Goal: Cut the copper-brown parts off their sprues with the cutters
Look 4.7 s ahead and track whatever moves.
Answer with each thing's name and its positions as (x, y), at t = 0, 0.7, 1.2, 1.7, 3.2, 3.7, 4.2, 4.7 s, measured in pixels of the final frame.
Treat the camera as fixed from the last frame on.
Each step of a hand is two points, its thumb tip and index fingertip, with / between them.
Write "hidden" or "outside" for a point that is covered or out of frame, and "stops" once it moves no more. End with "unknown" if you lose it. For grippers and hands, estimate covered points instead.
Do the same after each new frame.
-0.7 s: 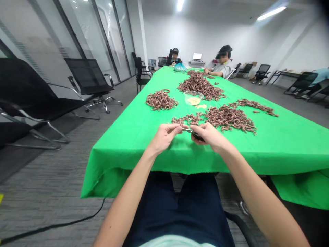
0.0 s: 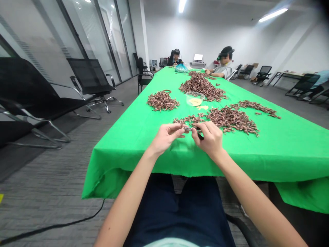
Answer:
right hand: (193, 130)/(195, 129) (192, 133)/(197, 131) (193, 129)/(195, 135) (192, 128)/(195, 142) (191, 136)/(197, 134) (192, 131)/(196, 141) (192, 130)/(194, 144) (192, 132)/(195, 132)

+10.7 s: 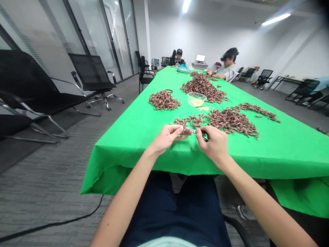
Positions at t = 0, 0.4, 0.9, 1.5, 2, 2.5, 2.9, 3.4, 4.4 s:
black-handled cutters: (202, 134) (197, 138) (196, 138) (195, 137) (197, 135) (199, 134) (200, 135) (200, 136) (200, 138)
left hand: (186, 128)/(192, 131) (186, 129)/(191, 133) (186, 129)/(191, 135) (187, 130)/(190, 137) (187, 131)/(191, 134) (187, 129)/(192, 132) (189, 135)/(191, 133) (190, 140)/(189, 134) (189, 136)/(190, 132)
right hand: (197, 131)/(199, 134) (193, 135)/(198, 134) (192, 135)/(197, 134) (191, 137)/(197, 136) (193, 131)/(196, 138) (194, 129)/(196, 141) (194, 129)/(196, 141) (194, 130)/(194, 140) (194, 133)/(195, 142)

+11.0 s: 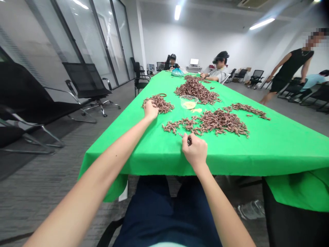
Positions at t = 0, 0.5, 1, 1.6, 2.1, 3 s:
black-handled cutters: (189, 140) (189, 129) (184, 129) (182, 131) (182, 132) (178, 135)
right hand: (185, 135)/(187, 143) (189, 124)/(187, 137) (185, 123)/(184, 133) (180, 128)/(186, 139) (180, 129)/(186, 139) (174, 135)/(178, 134)

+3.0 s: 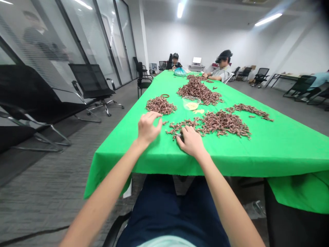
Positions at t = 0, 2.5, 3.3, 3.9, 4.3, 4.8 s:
black-handled cutters: (181, 137) (181, 140) (197, 131) (194, 135) (188, 139) (188, 141)
copper-brown sprue piece: (174, 137) (174, 137) (174, 136) (174, 130) (176, 131) (174, 132)
left hand: (161, 122)/(162, 120) (190, 187)/(190, 182) (179, 136)/(175, 135) (179, 132)/(177, 131) (179, 135)/(178, 132) (179, 137)/(177, 133)
right hand: (177, 136)/(181, 135) (178, 140)/(180, 136) (195, 131)/(196, 141) (190, 134)/(191, 142) (184, 139)/(184, 141) (184, 142)/(185, 142)

